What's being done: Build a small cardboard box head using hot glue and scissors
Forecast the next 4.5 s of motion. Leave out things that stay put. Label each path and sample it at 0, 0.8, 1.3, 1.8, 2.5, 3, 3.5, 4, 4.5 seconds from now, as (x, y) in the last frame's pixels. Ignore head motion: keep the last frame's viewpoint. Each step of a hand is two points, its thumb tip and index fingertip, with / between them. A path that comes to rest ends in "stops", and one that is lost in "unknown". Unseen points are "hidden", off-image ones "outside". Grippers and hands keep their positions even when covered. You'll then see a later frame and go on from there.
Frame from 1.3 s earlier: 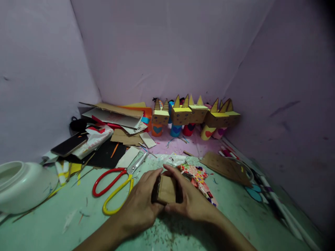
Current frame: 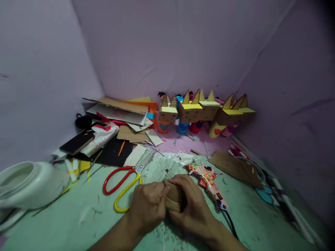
small brown cardboard box: (173, 197) (181, 185) (181, 189) (182, 191) (172, 182) (171, 178) (175, 189) (185, 187) (179, 189)
left hand: (165, 187)/(163, 201) (143, 164)/(139, 180) (168, 180)/(166, 170) (183, 197)/(173, 169) (174, 187)/(167, 168) (177, 200)/(167, 161) (168, 206)/(174, 184) (167, 197)/(171, 176) (175, 204)/(169, 172)
right hand: (173, 205)/(169, 185) (189, 168)/(176, 172) (185, 177)/(170, 179) (188, 169)/(165, 181) (181, 196)/(178, 186) (177, 192)/(181, 166) (177, 205)/(177, 179) (194, 190)/(183, 169) (186, 184)/(176, 187)

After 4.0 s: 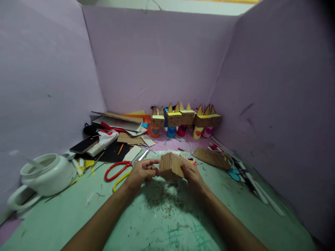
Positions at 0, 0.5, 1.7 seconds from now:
left hand: (157, 173)/(161, 162) (161, 173)/(159, 159) (165, 179)/(161, 158)
right hand: (175, 164)/(169, 156) (170, 162)/(164, 169) (168, 180)/(167, 159)

